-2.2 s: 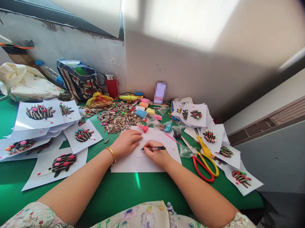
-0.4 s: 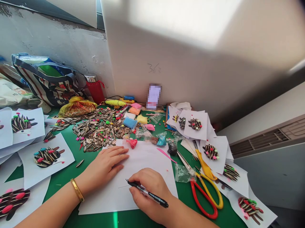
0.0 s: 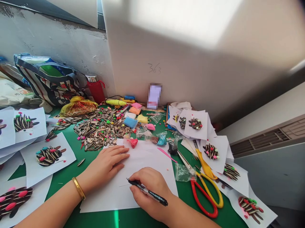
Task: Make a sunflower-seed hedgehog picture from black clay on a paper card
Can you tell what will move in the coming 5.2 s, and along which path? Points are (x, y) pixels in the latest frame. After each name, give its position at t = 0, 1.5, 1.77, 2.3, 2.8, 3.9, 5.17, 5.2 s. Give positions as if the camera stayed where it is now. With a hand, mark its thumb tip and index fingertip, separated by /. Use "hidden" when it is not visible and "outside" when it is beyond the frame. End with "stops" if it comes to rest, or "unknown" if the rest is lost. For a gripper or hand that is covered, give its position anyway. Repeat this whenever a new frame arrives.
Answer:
black pen: (147, 192) (142, 179) (142, 178) (143, 176) (145, 177) (146, 175) stops
left hand: (123, 164)/(130, 156) (123, 167)/(130, 160) (123, 169)/(130, 160) stops
right hand: (133, 189)/(129, 183) (131, 178)/(130, 180) (131, 178)/(130, 180) (133, 174)/(132, 176) (133, 176)/(132, 178) (137, 174)/(136, 177) (135, 175)/(132, 177) (135, 173)/(133, 176)

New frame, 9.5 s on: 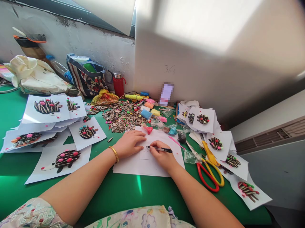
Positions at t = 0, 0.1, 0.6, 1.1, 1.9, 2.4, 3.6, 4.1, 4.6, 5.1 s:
black pen: (160, 149) (160, 149) (160, 149) (161, 148) (163, 149) (160, 148) (171, 145) (168, 146) (163, 150) (170, 145)
left hand: (143, 148)/(147, 141) (143, 148)/(147, 141) (142, 147)/(147, 141) (143, 147)/(147, 141) (142, 148)/(147, 141) (143, 147)/(147, 141) (143, 148)/(147, 141) (144, 147)/(148, 141) (144, 157)/(148, 141) (144, 157)/(148, 140)
right hand: (152, 147)/(150, 148) (152, 147)/(150, 148) (152, 148)/(150, 148) (154, 147)/(152, 148) (155, 148)/(154, 151) (152, 147)/(150, 147) (164, 145)/(163, 147) (161, 145)/(160, 147) (155, 150)/(153, 151) (165, 145)/(163, 147)

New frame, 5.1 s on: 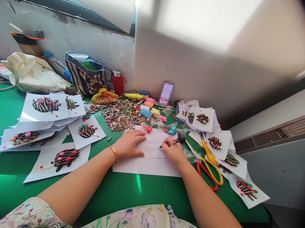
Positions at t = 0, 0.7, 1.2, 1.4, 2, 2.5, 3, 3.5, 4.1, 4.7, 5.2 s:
black pen: (170, 144) (170, 144) (164, 148) (161, 148) (161, 148) (165, 146) (160, 147) (161, 147) (165, 144) stops
right hand: (164, 144)/(163, 147) (165, 143)/(164, 147) (155, 147)/(153, 148) (153, 147)/(150, 148) (152, 147)/(150, 148) (156, 143)/(153, 142) (153, 145)/(149, 145) (153, 145)/(149, 145) (157, 142)/(155, 143) stops

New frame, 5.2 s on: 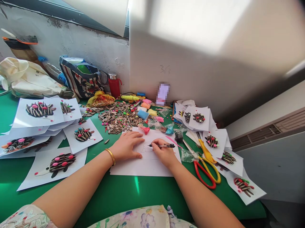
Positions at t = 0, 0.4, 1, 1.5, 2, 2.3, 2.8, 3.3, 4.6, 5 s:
right hand: (153, 144)/(151, 146) (153, 145)/(150, 145) (156, 143)/(153, 143) (156, 143)/(153, 145) (155, 145)/(153, 145) (155, 144)/(152, 145) (154, 148)/(151, 148) (153, 150)/(151, 152) (155, 150)/(153, 152) (157, 148)/(155, 150)

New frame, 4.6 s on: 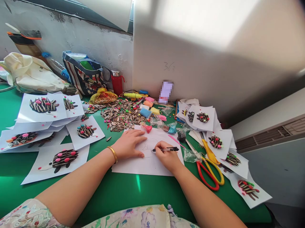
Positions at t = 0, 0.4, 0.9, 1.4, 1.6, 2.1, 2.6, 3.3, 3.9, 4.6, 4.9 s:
black pen: (165, 149) (167, 148) (166, 149) (165, 149) (165, 149) (166, 149) (166, 148) (170, 146) stops
right hand: (157, 148)/(155, 151) (159, 147)/(157, 149) (158, 147)/(156, 150) (157, 148)/(155, 151) (157, 149)/(156, 151) (158, 148)/(156, 151) (158, 148)/(156, 150) (162, 146)/(160, 148) (162, 146)/(160, 148) (162, 146)/(160, 148) (163, 144)/(160, 145)

